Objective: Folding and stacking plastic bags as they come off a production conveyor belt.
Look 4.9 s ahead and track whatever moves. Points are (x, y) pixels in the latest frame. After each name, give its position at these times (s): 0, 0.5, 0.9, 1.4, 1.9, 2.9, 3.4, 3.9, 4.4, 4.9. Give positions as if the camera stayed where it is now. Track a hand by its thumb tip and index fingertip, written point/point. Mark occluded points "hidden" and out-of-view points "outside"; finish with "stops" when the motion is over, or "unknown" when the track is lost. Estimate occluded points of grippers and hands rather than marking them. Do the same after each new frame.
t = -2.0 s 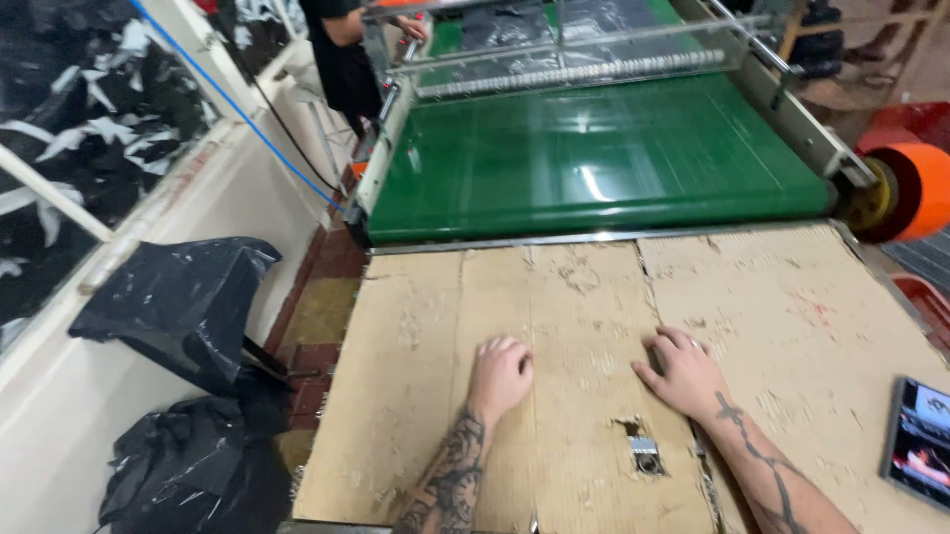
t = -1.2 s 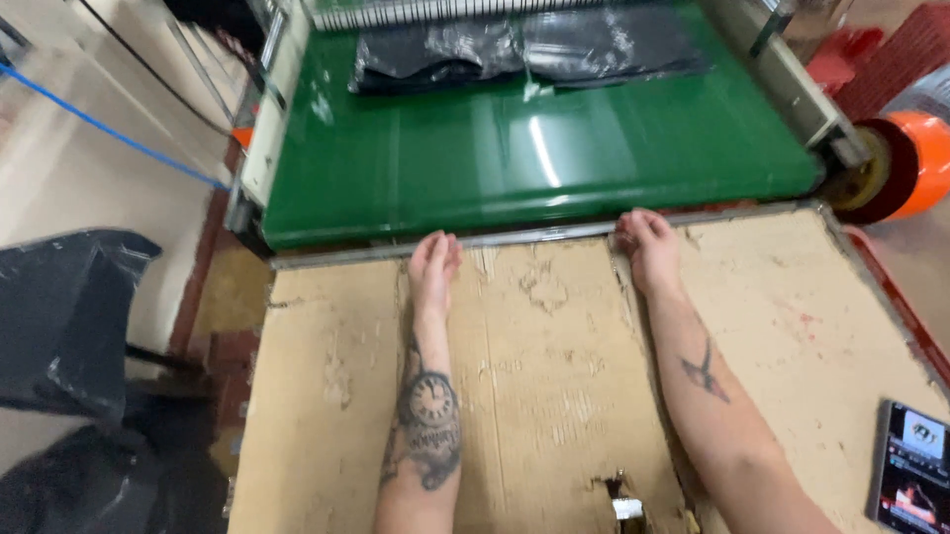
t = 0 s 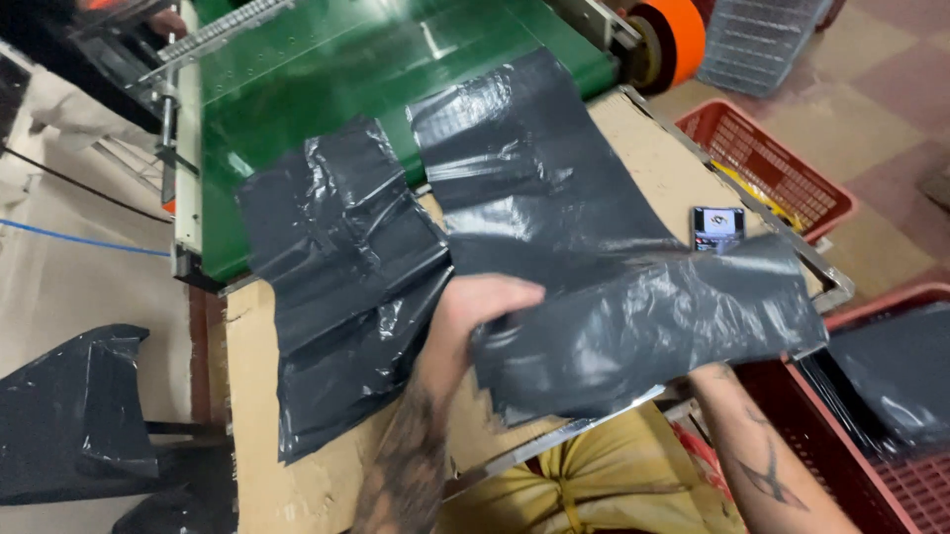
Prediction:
black plastic bag bundle: (572, 260) (564, 248) (552, 227) (546, 246) (556, 275) (593, 268) (597, 293) (586, 275) stops
black plastic bag bundle: (344, 282) (344, 282) (344, 282) (344, 282) (344, 282) (344, 282) (344, 282) (405, 344) (426, 364) (430, 424)
left hand: (531, 336)/(547, 298) (456, 237)/(467, 237) (481, 203)/(475, 203) (470, 286)/(465, 280) (542, 292)/(537, 264) (617, 343)/(610, 325) (490, 345)/(463, 304) (329, 413)/(342, 362) (389, 469)/(366, 474) outside
right hand: (669, 284)/(676, 277) (677, 213)/(680, 223) (609, 175)/(628, 171) (675, 264)/(654, 262) (576, 273)/(563, 241) (663, 229)/(659, 211) (560, 265)/(548, 234) (521, 286)/(479, 317) (514, 363)/(519, 318) (560, 330)/(541, 311)

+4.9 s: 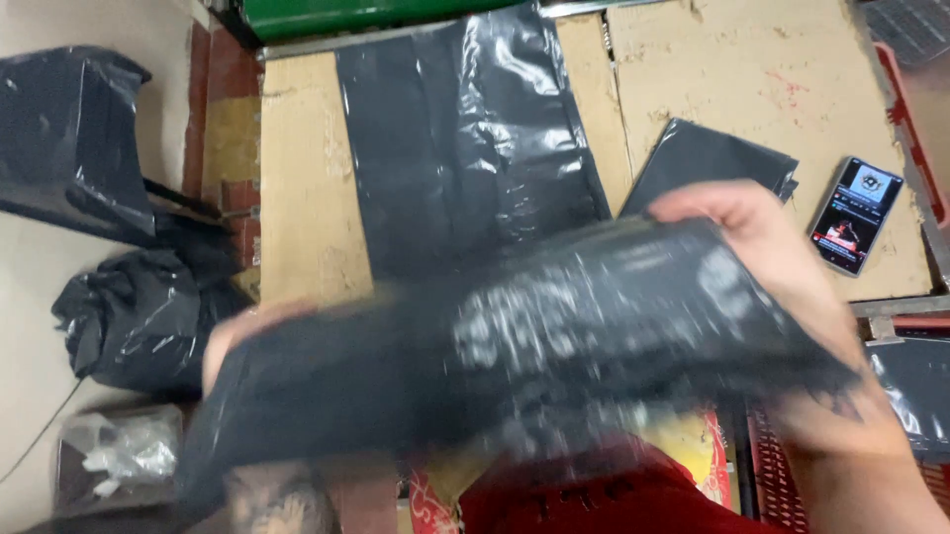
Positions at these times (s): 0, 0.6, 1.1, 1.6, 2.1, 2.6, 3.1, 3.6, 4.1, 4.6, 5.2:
black plastic bag bundle: (490, 282) (474, 162) (480, 200) (477, 199) (474, 201) (523, 204) (525, 218) (719, 183) (711, 179) (540, 225) (532, 232)
left hand: (314, 387)/(329, 350) (380, 109)/(368, 108) (358, 212)/(368, 215) (421, 220)/(379, 195) (412, 229)/(406, 227) (562, 240)/(543, 210) (506, 247)/(468, 222) (640, 225)/(604, 238) (629, 229)/(613, 217) (509, 222)/(477, 168) (526, 268)/(465, 202)
right hand: (684, 235)/(667, 206) (539, 73)/(552, 72) (587, 183)/(583, 178) (522, 177)/(553, 122) (435, 152)/(462, 133) (533, 163)/(505, 141) (534, 178)/(537, 146) (749, 143)/(750, 128) (754, 158)/(751, 134) (569, 204)/(551, 157) (528, 207)/(535, 153)

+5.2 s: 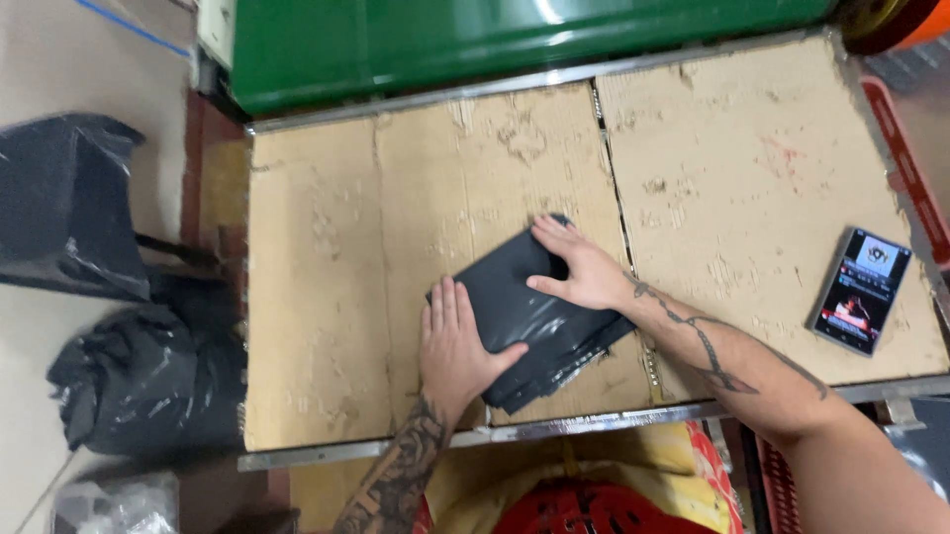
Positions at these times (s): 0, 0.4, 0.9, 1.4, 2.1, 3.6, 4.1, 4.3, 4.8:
black plastic bag bundle: (531, 314) (522, 312) (530, 309) (683, 344) outside (936, 447) stops
left hand: (526, 352)/(460, 285) (525, 350)/(460, 285) (529, 285)/(501, 255) (712, 383)/(701, 348) (529, 307)/(526, 292) unknown
right hand: (526, 289)/(531, 230) (526, 317)/(537, 239) (545, 292)/(558, 224) (708, 387)/(744, 342) outside (598, 221)/(630, 200) (598, 220)/(631, 204) (601, 214)/(633, 196) (603, 215)/(627, 196)

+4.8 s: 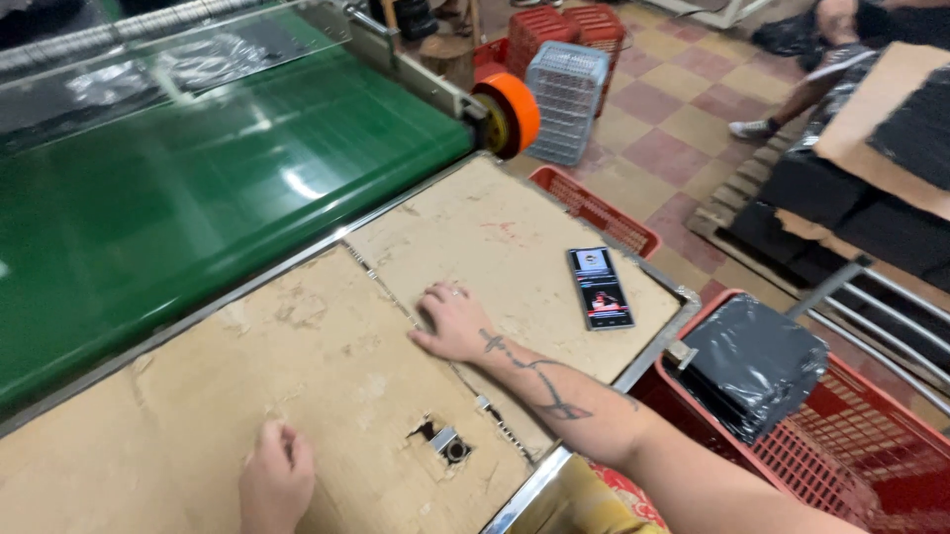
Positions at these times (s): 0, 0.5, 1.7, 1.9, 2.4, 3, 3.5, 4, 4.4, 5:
black plastic bag bundle: (223, 56) (223, 56) (223, 56) (223, 56) (223, 56) (223, 56) (366, 181) (550, 406) (478, 368) (452, 345)
black plastic bag bundle: (89, 89) (89, 89) (89, 89) (89, 89) (89, 89) (89, 89) (116, 257) (158, 427) stops
left hand: (297, 442)/(292, 441) (302, 442)/(297, 437) (293, 441)/(289, 440) (304, 441)/(301, 439) (240, 318)/(242, 317) (116, 318)/(172, 312) (45, 386)/(13, 457) (447, 508)/(457, 484) (350, 393)/(351, 383) (350, 305)/(333, 305)
right hand: (410, 336)/(422, 312) (413, 337)/(421, 313) (416, 338)/(421, 313) (416, 338)/(420, 312) (348, 255)/(355, 246) (386, 189)/(380, 200) (398, 205)/(408, 207) (701, 326)/(678, 317) (558, 299)/(545, 305) (494, 251)/(503, 247)

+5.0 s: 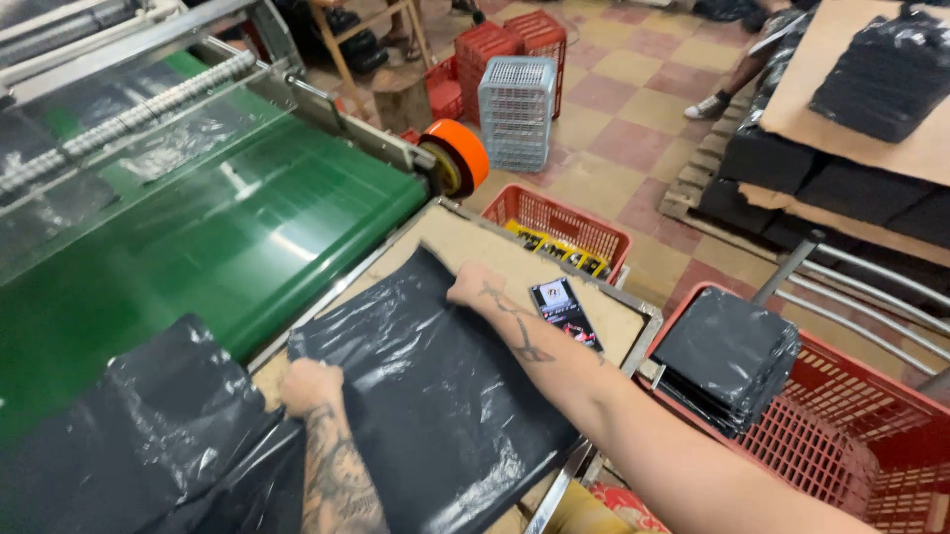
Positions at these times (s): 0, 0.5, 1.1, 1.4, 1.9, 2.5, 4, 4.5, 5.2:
black plastic bag bundle: (430, 393) (403, 379) (434, 415) (431, 413) (434, 404) (487, 406) (476, 405) stops
black plastic bag bundle: (148, 445) (148, 445) (148, 445) (148, 445) (148, 445) (148, 445) outside outside outside
left hand: (328, 374)/(312, 376) (304, 383)/(262, 414) (341, 468)/(361, 450) (438, 402)/(419, 376) (395, 500)/(331, 523) (529, 443)/(522, 430) outside outside outside
right hand: (455, 295)/(464, 287) (459, 289)/(435, 249) (540, 366)/(505, 370) (445, 391)/(430, 359) (351, 422)/(375, 364) (465, 357)/(450, 348) outside/(403, 507) outside/(387, 533) (478, 522)/(459, 470)

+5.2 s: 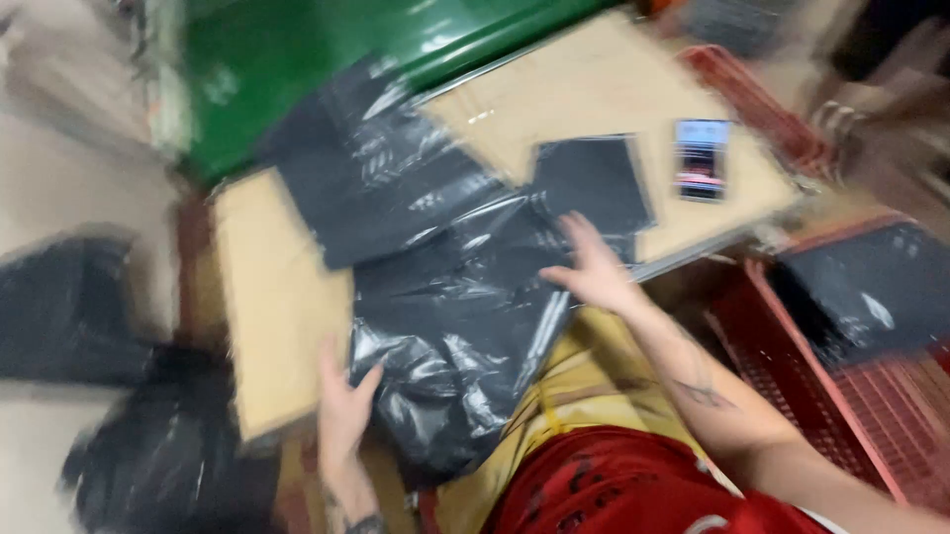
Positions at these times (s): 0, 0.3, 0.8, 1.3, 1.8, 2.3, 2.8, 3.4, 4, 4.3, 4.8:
black plastic bag bundle: (430, 274) (468, 330) (464, 254) (459, 245) (442, 201) (458, 262) (446, 254) (471, 242) (491, 266) (497, 219) (590, 223)
left hand: (379, 373)/(339, 338) (281, 455)/(282, 421) (360, 231)/(333, 231) (367, 213)/(353, 214) (348, 200)/(322, 172) (351, 253)/(372, 252) (377, 284)/(338, 272) (492, 279)/(489, 264) (446, 278)/(429, 268) (451, 260)/(437, 254) (557, 246)/(522, 249)
right hand: (550, 280)/(553, 237) (630, 259)/(591, 236) (514, 174)/(533, 154) (497, 154)/(512, 150) (505, 132)/(497, 108) (531, 212)/(506, 214) (412, 219)/(431, 182) (509, 172)/(517, 175) (490, 214)/(476, 177) (508, 165)/(493, 140) (605, 172)/(618, 147)

